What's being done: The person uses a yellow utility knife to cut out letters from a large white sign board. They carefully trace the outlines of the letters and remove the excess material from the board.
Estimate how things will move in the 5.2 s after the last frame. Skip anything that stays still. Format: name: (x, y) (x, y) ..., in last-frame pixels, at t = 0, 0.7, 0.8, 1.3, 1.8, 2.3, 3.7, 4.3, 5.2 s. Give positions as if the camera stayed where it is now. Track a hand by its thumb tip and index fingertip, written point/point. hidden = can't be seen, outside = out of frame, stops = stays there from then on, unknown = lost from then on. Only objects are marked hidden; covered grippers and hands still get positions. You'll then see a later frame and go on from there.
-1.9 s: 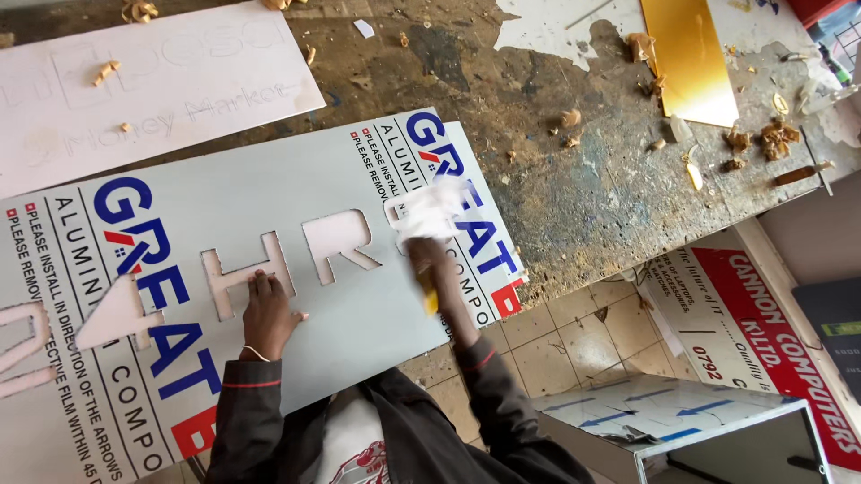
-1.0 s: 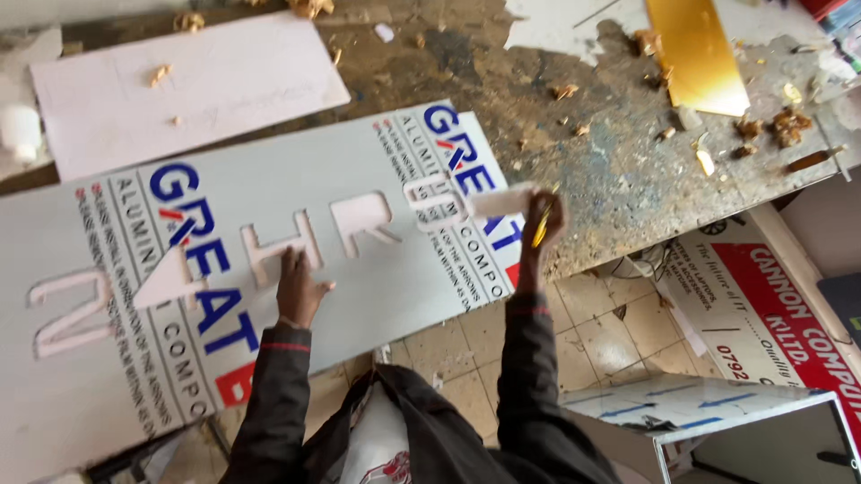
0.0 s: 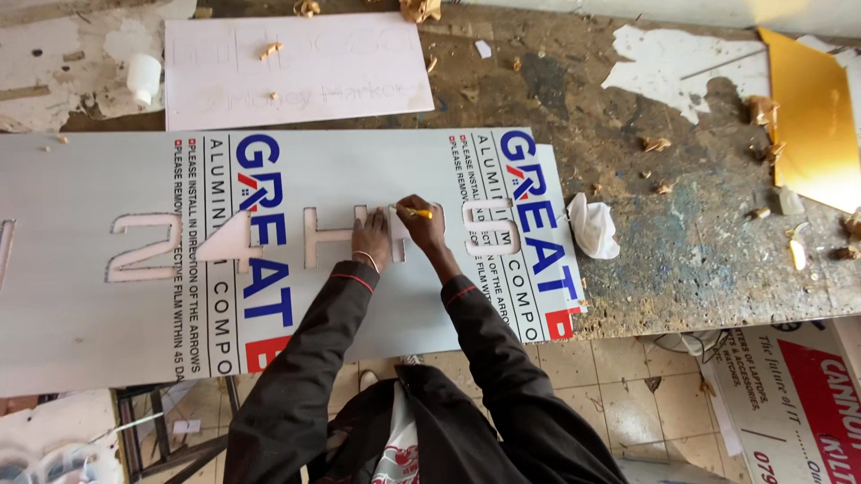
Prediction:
yellow utility knife: (416, 212) (411, 248) (417, 243) (410, 211) (409, 198) (458, 201) (452, 233) (440, 224) (422, 210)
left hand: (382, 235)/(387, 214) (372, 250)/(385, 217) (373, 248)/(385, 217) (372, 245)/(385, 214) (375, 236)/(383, 212) (372, 248)/(388, 215) (371, 278)/(384, 213) (373, 273)/(386, 213) (372, 260)/(388, 214)
right hand: (394, 208)/(398, 206) (387, 256)/(400, 262) (390, 255)/(406, 260) (392, 216)/(401, 221) (388, 198)/(394, 202) (443, 205)/(445, 211) (434, 239)/(440, 244) (429, 239)/(431, 252) (402, 215)/(409, 227)

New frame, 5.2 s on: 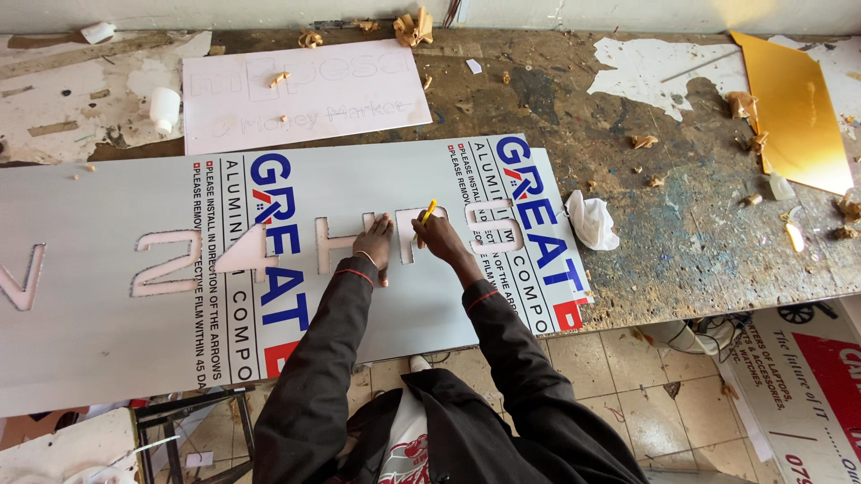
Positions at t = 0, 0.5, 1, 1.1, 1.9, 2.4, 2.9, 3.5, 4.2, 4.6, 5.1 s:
yellow utility knife: (426, 214) (481, 202) (533, 190) (528, 189) (496, 218) (531, 211) (540, 226) (513, 242) (497, 231) (485, 235) (523, 231)
left hand: (381, 265)/(394, 221) (382, 276)/(393, 223) (385, 287)/(392, 224) stops
right hand: (408, 219)/(415, 231) (462, 203)/(462, 215) (523, 190)/(520, 196) (523, 188)/(519, 193) (482, 221)/(481, 226) (516, 219)/(515, 224) (523, 228)/(519, 234) (503, 240)/(505, 245) (482, 233)/(482, 239) (474, 235)/(474, 239) (508, 239)/(506, 243)

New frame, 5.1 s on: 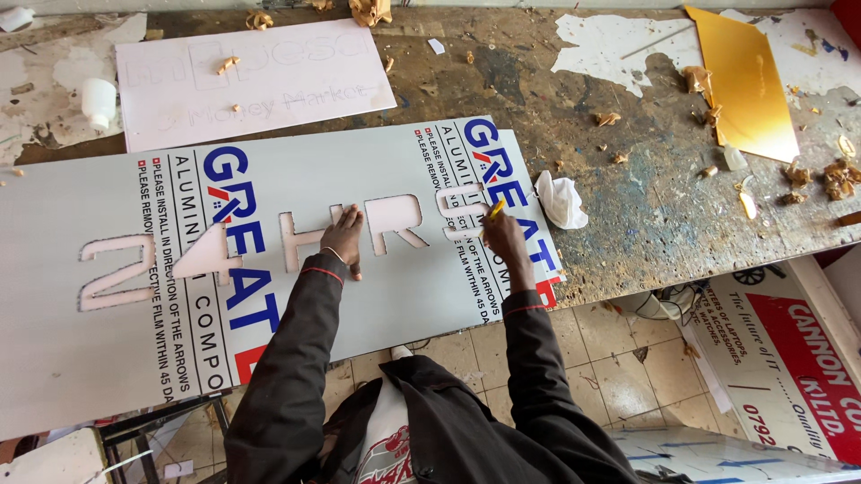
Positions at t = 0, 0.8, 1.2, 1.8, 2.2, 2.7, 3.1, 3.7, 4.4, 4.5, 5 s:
yellow utility knife: (495, 210) (460, 189) (454, 180) (469, 172) (497, 161) (460, 173) (456, 185) (491, 268) (392, 308) (395, 290) (377, 300)
left hand: (358, 281)/(361, 213) (356, 278)/(361, 212) (358, 279)/(361, 212) (358, 281)/(360, 212) (358, 282)/(360, 213) (357, 283)/(359, 213) (357, 279)/(360, 212) (359, 281)/(360, 212) (346, 281)/(327, 258) (345, 286)/(330, 262) (351, 281)/(353, 252)
right hand: (481, 219)/(479, 224) (450, 194)/(452, 197) (444, 187)/(445, 188) (455, 177)/(454, 185) (484, 168)/(485, 175) (452, 197)/(454, 177) (442, 189)/(441, 199) (472, 250)/(461, 250) (376, 301)/(361, 269) (380, 286)/(363, 255) (374, 294)/(351, 256)

